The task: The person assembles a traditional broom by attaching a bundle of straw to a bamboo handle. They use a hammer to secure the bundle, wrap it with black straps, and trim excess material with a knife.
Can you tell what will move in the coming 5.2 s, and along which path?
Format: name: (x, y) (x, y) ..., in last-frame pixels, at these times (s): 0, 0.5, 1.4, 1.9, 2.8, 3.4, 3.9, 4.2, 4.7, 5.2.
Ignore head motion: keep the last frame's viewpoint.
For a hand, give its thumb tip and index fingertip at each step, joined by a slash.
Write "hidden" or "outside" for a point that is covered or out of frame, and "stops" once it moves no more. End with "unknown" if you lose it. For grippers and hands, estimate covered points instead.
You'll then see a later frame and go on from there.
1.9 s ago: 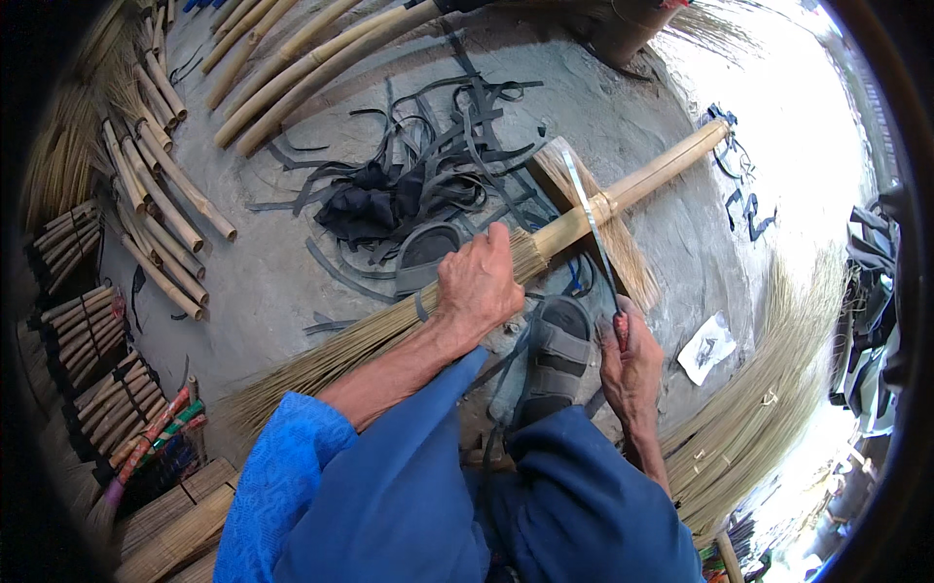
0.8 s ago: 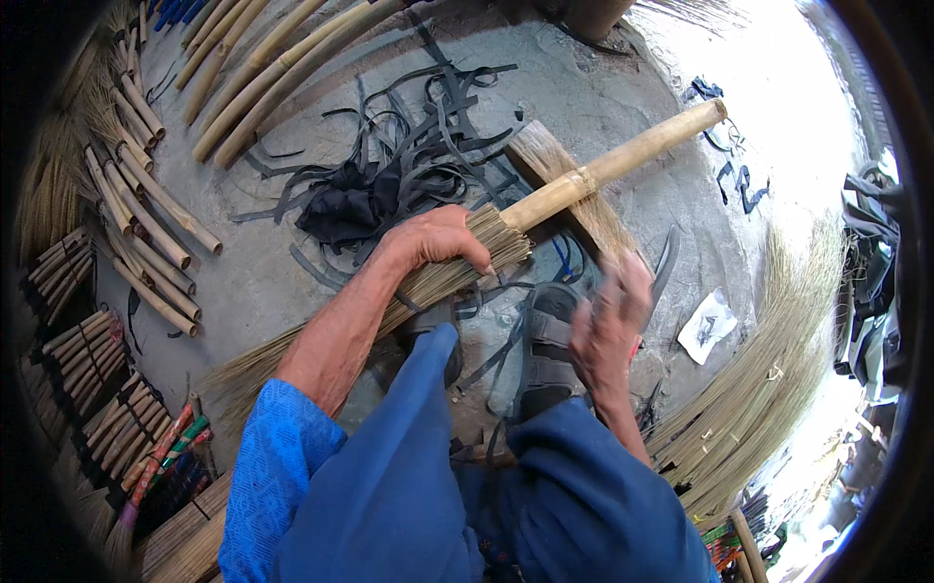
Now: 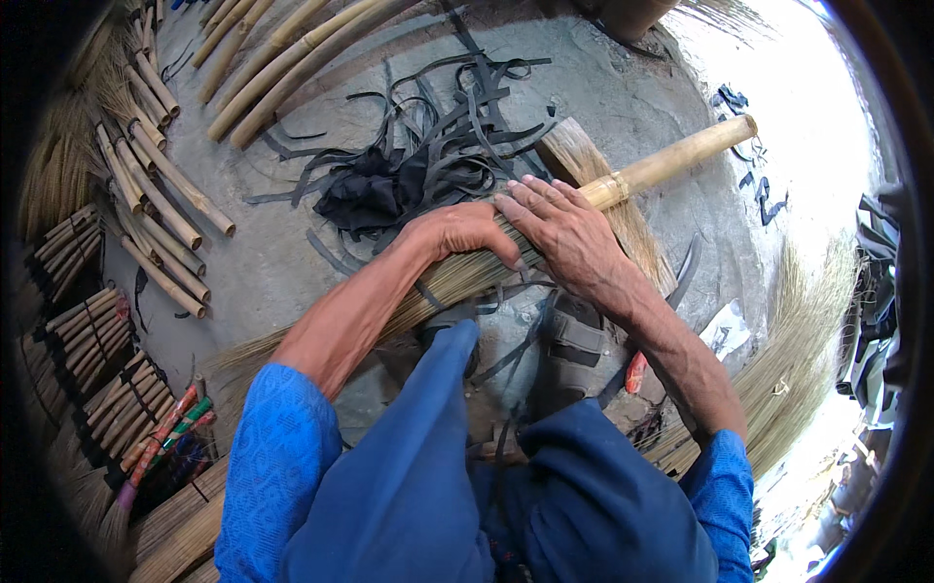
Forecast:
left hand: (516, 269)/(515, 239) (506, 277)/(505, 248) (510, 280)/(499, 252) (514, 289)/(504, 261) (507, 265)/(492, 224) (510, 256)/(493, 220) (503, 244)/(489, 223) (501, 251)/(490, 224) (505, 261)/(495, 222) (510, 277)/(500, 252)
right hand: (532, 240)/(503, 196) (572, 248)/(567, 167) (534, 258)/(510, 216) (533, 250)/(515, 205) (538, 242)/(536, 199) (516, 238)/(499, 224) (517, 229)/(493, 229) (515, 268)/(518, 257) (541, 259)/(517, 210) (535, 240)/(511, 199)

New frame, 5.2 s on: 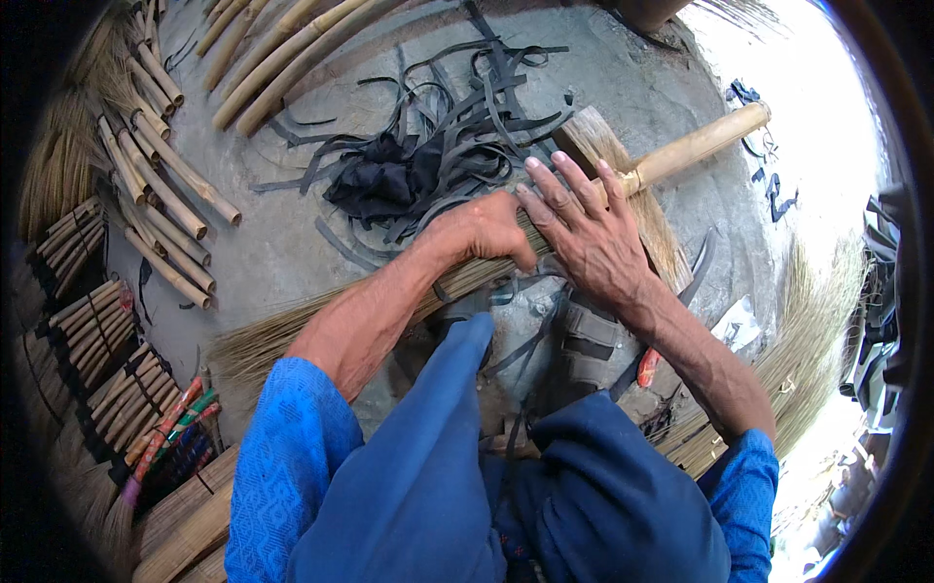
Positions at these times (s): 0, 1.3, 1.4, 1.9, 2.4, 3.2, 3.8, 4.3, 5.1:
black rubber strap: hidden hidden hidden hidden hidden hidden hidden (477, 130) (675, 323)
left hand: (526, 268)/(514, 242) (529, 274)/(522, 264) (528, 269)/(521, 249) (428, 314)/(402, 292) (444, 309)/(418, 283) (509, 238)/(503, 216) (523, 247)/(514, 217) (520, 252)/(514, 237) (517, 252)/(506, 208)
right hand: (552, 231)/(529, 188) (545, 226)/(534, 202) (545, 223)/(540, 206) (543, 214)/(539, 202) (541, 216)/(538, 203) (542, 217)/(530, 195) (560, 193)/(534, 156) (480, 136)/(466, 122) (717, 292)/(709, 291)

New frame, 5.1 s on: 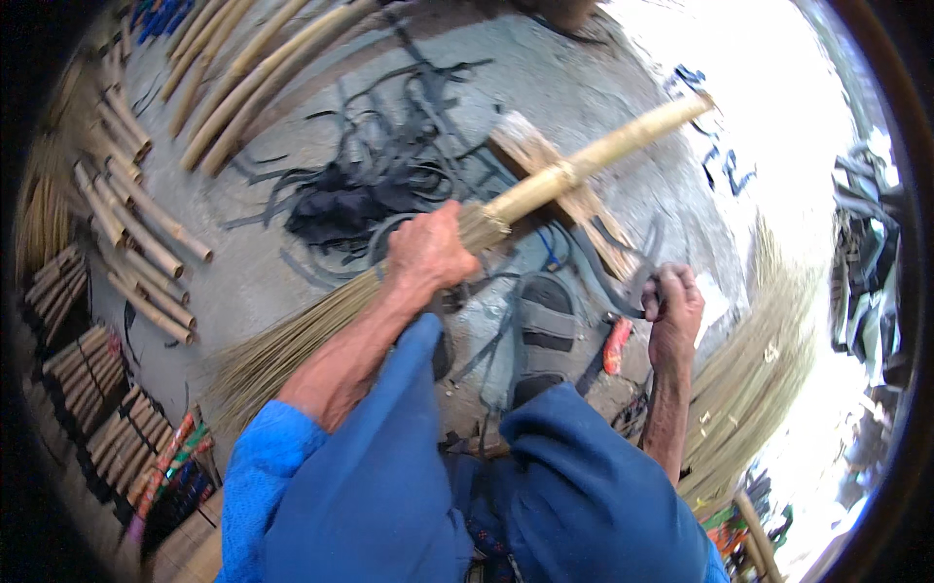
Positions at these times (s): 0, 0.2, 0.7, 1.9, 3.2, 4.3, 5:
straw broom with bamboo handle: (473, 229) (460, 228) (449, 228) (462, 242) (461, 260) (467, 343) (478, 347)
black rubber strap: (628, 306) (647, 312) (651, 323) (542, 294) (439, 208) (466, 321) (468, 289)
left hand: (464, 258)/(451, 219) (459, 258)/(446, 217) (451, 255)/(441, 222) (457, 273)/(447, 231) (456, 296)/(440, 262) (438, 382)/(460, 336) (449, 385)/(462, 331)
right hand: (667, 269)/(659, 270) (657, 320)/(663, 308) (655, 346)/(665, 332) (512, 281)/(513, 285) (491, 260)/(480, 224) (459, 272)/(462, 261) (454, 171)/(452, 172)

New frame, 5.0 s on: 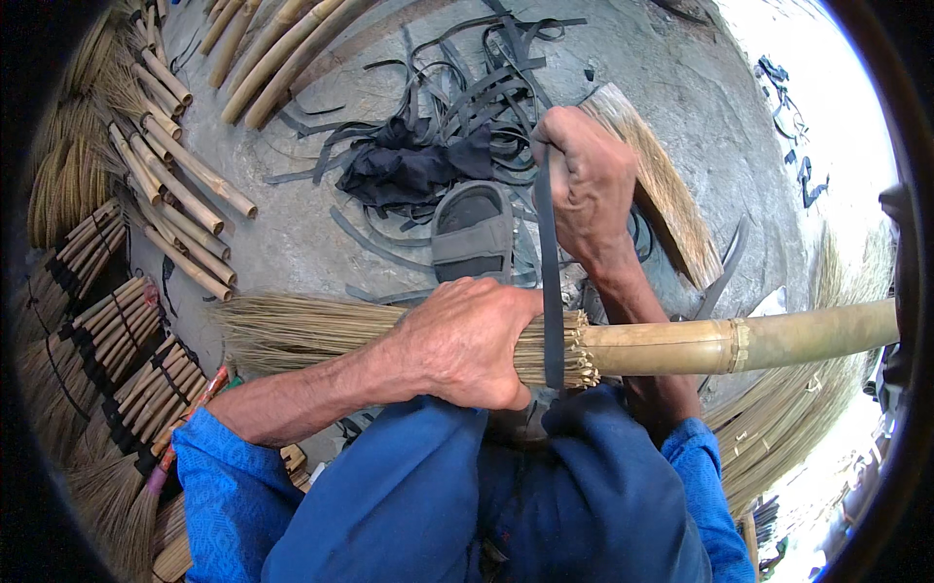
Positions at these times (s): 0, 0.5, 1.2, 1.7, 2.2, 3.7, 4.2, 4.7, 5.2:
straw broom with bamboo handle: (552, 350) (544, 232) (562, 207) (557, 207) (560, 202) (569, 213) (560, 209) (563, 220) (550, 195)
black rubber strap: (552, 284) (545, 231) (567, 194) (563, 193) (571, 206) (570, 206) (561, 205) (557, 220) (555, 198)
left hand: (514, 389)/(535, 327) (527, 280)/(525, 235) (553, 237)/(552, 165) (557, 236)/(547, 172) (552, 233)/(540, 181) (554, 245)/(542, 185) (551, 238)/(531, 182) (555, 266)/(547, 213) (548, 237)/(533, 185)
right hand: (548, 143)/(546, 143) (566, 246)/(555, 235) (581, 192)/(561, 216) (583, 199)/(564, 216) (578, 257)/(581, 253) (541, 170)/(561, 173) (546, 152)/(555, 145) (595, 201)/(567, 199) (572, 259)/(567, 264)

